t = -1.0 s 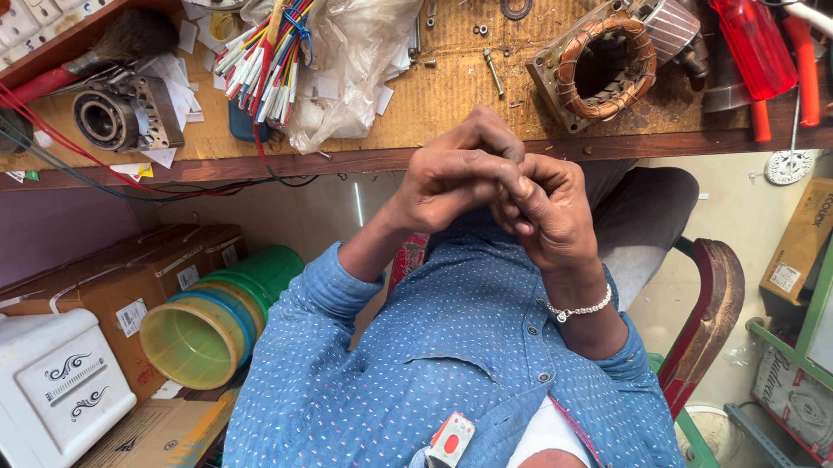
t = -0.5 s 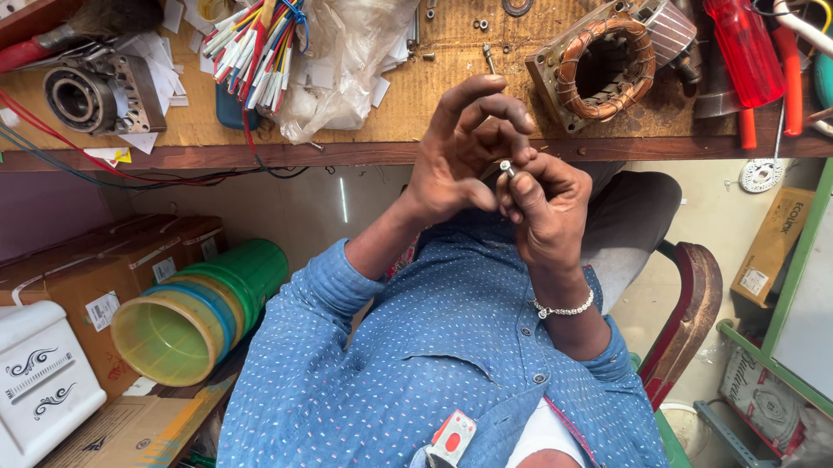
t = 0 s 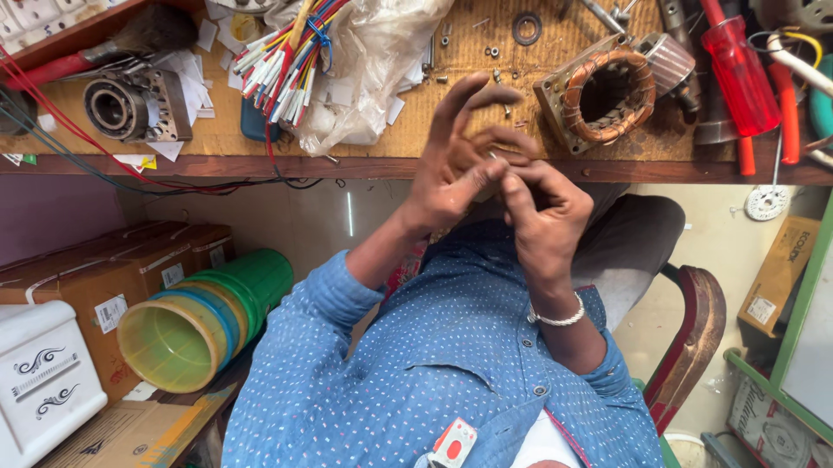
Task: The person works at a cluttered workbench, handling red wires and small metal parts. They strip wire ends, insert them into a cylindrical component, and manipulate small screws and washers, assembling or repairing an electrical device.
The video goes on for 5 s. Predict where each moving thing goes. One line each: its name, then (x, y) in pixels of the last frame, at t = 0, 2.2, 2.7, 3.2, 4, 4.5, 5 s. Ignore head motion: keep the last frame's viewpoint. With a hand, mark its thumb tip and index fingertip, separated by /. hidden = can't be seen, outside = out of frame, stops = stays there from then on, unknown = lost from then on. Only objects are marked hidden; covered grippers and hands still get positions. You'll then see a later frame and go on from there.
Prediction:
silver bolt with nut: (496, 157) (500, 109) stops
long silver bolt: (431, 51) hidden (565, 188) (549, 171) (530, 177) (535, 183) (529, 210)
small metal nut: (488, 51) (488, 51) (488, 51) (506, 59) (515, 167) (519, 173) hidden
right hand: (507, 174)/(506, 173) (504, 145)/(509, 133) (539, 178)/(532, 157) (528, 181)/(545, 158) (525, 181)/(531, 168) (530, 183)/(535, 171) (525, 206)/(530, 191)

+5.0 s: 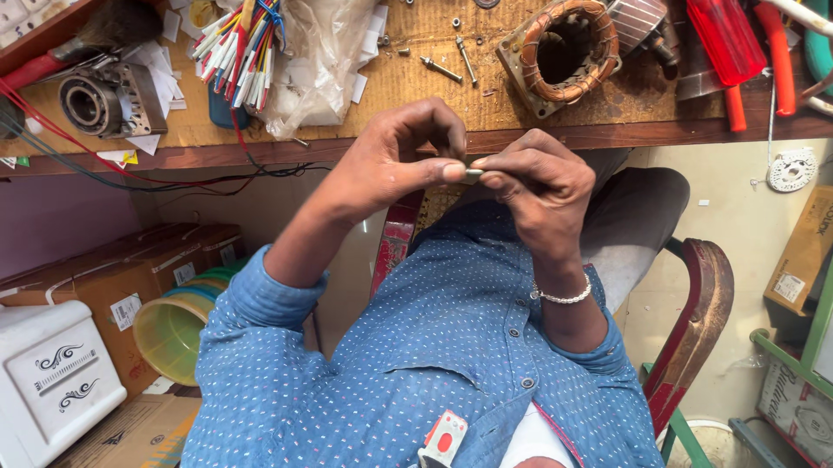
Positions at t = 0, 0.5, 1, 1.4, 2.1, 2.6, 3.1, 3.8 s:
long silver bolt: (474, 172) (471, 162) (507, 177) (528, 189) (509, 184) (520, 185) (521, 190) (501, 248)
left hand: (460, 166)/(460, 149) (467, 171)/(464, 144) (449, 133)/(450, 85) outside (498, 168)/(504, 162) (507, 185)/(507, 170) (511, 195)/(514, 172) (522, 285)/(522, 235)
right hand: (480, 171)/(484, 154) (484, 159)/(480, 155) (509, 176)/(507, 168) (532, 184)/(539, 178) (516, 187)/(530, 176) (523, 186)/(538, 178) (525, 186)/(538, 181) (530, 238)/(517, 240)

